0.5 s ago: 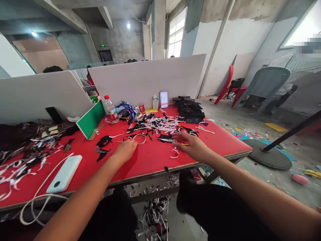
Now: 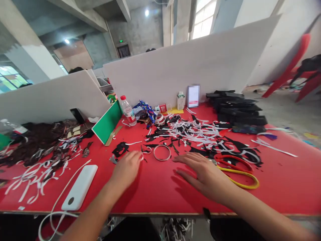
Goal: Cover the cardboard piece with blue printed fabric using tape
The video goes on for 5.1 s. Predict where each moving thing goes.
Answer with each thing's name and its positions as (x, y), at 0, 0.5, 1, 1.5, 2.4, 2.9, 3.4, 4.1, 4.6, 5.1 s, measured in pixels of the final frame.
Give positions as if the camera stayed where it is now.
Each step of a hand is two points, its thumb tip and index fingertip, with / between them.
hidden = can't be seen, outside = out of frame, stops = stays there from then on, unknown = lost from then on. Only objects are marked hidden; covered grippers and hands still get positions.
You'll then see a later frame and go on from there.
brown cardboard piece: hidden hidden hidden (148, 121) (184, 170) (149, 160) (172, 151) (177, 158) (169, 152) (176, 157)
thin roll of white tape: (162, 153) (162, 153) (162, 153) (162, 153) (162, 153) (164, 152) (187, 150) (195, 147) (204, 162) (188, 170)
left hand: (139, 155)/(141, 150) (147, 126)/(144, 121) (150, 122)/(148, 118) (150, 123)/(147, 118) (179, 171)/(176, 167) (147, 152)/(147, 152) (181, 164)/(181, 161) (181, 158)/(172, 143) (163, 152)/(155, 149) (179, 157)/(179, 154)
right hand: (177, 169)/(172, 161) (188, 162)/(182, 156) (185, 167)/(179, 156) (184, 166)/(178, 158) (193, 168)/(185, 158) (170, 156)/(169, 156) (188, 157)/(187, 154) (199, 155)/(194, 146) (201, 156)/(192, 155) (180, 157)/(178, 142)

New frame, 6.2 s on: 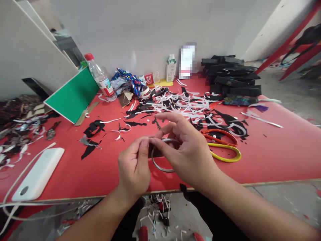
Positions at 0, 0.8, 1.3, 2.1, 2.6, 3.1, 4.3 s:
brown cardboard piece: (155, 150) (148, 146) (148, 146) (144, 140) (147, 140) (158, 141) (164, 147)
thin roll of white tape: (165, 156) (177, 152) (177, 154) (190, 148) (191, 147) (193, 137) (186, 148)
left hand: (145, 137)/(157, 138) (133, 134)/(143, 134) (135, 134)/(144, 138) (125, 127)/(126, 129) (125, 128)/(126, 131) (149, 143)/(149, 134) (160, 145)/(169, 142)
right hand: (156, 138)/(154, 118) (160, 134)/(157, 138) (160, 132)/(157, 137) (171, 128)/(168, 129) (171, 127)/(170, 128) (173, 134)/(173, 138) (170, 141)/(167, 145)

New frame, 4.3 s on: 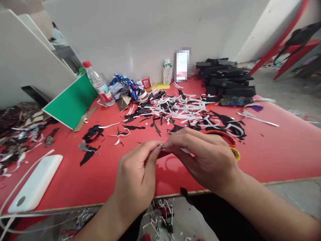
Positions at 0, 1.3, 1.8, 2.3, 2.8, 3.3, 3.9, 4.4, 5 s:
brown cardboard piece: (162, 151) (147, 138) (158, 146) (159, 151) stops
thin roll of white tape: (184, 151) (178, 154) (179, 160) (178, 164) (175, 163) (173, 164) stops
left hand: (158, 149)/(167, 146) (142, 133)/(135, 135) (163, 145)/(165, 145) (160, 143)/(165, 137) (160, 144)/(166, 136) (157, 143)/(162, 137) (159, 143)/(164, 137) (157, 142)/(162, 139) (159, 142)/(163, 141)
right hand: (168, 144)/(166, 148) (169, 141)/(168, 142) (161, 141)/(160, 141) (161, 141)/(157, 142) (161, 141)/(157, 142) (160, 142)/(154, 144) stops

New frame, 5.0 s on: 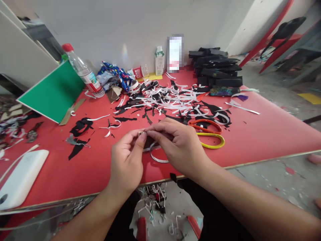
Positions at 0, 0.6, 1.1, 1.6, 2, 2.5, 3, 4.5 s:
brown cardboard piece: (148, 142) (145, 139) (146, 138) (145, 136) (145, 137) (142, 137) (137, 136) (154, 143)
thin roll of white tape: (161, 152) (168, 148) (170, 145) (175, 140) (174, 140) (172, 142) (174, 146) (174, 139)
left hand: (148, 131)/(152, 129) (137, 128)/(143, 127) (136, 128)/(140, 128) (129, 126)/(133, 126) (130, 128)/(134, 127) (125, 128)/(131, 127) (113, 124)/(119, 126) (149, 142)/(154, 142)
right hand: (150, 130)/(144, 133) (153, 129)/(152, 130) (155, 126)/(154, 125) (160, 123)/(158, 125) (160, 123)/(158, 128) (158, 123)/(158, 124) (156, 130)/(153, 128) (158, 136)/(154, 140)

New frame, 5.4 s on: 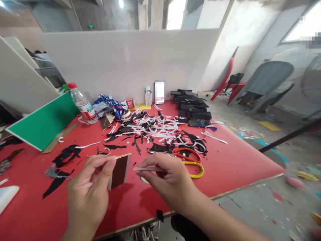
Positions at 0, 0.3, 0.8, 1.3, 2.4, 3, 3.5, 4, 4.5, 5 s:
brown cardboard piece: (120, 171) (127, 154) (139, 162) (138, 166) (136, 170) (136, 163) (135, 166) (127, 161) (126, 162) (127, 159)
thin roll of white tape: (149, 177) (146, 185) (147, 186) (152, 185) (152, 190) (167, 174) (169, 176) (171, 175) (167, 168) (170, 172)
left hand: (114, 160)/(113, 162) (117, 156)/(112, 157) (134, 164)/(134, 161) (136, 167)/(141, 160) (133, 164)/(137, 163) (117, 160)/(120, 156) (117, 166)/(118, 161) (107, 157)/(108, 157) (105, 158)/(107, 157) (106, 156)/(109, 156)
right hand: (136, 172)/(138, 172) (134, 173)/(128, 174) (131, 174)/(132, 173) (139, 167)/(138, 168) (140, 167)/(139, 166) (146, 162)/(160, 168) (148, 160)/(162, 163) (154, 162)/(155, 160) (152, 159)/(154, 163) (151, 154)/(152, 156)

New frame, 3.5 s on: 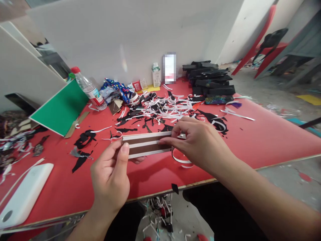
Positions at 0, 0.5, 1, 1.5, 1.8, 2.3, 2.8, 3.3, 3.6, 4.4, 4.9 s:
brown cardboard piece: (146, 145) (138, 140) (137, 141) (138, 139) (139, 138) (146, 148) (147, 157) (147, 160) (131, 165) (138, 176) (145, 166)
thin roll of white tape: (183, 153) (186, 152) (181, 145) (184, 149) (184, 150) (175, 146) (169, 150) (166, 145) (164, 142) (158, 143) (152, 147)
left hand: (128, 144)/(129, 140) (117, 136)/(119, 136) (115, 137)/(117, 137) (117, 136)/(120, 136) (120, 138)/(121, 137) (144, 151)/(144, 140) (149, 154)/(151, 158) (155, 156)/(152, 162) (142, 145)/(138, 150) (140, 144)/(135, 156) (134, 139)/(135, 151)
right hand: (159, 139)/(175, 142) (166, 140)/(167, 139) (164, 137)/(166, 142) (163, 133)/(164, 135) (165, 134)/(165, 134) (159, 145)/(158, 148) (155, 153)/(157, 153) (154, 152)/(158, 153) (162, 154)/(159, 159) (154, 145)/(151, 139) (138, 164)/(137, 166)

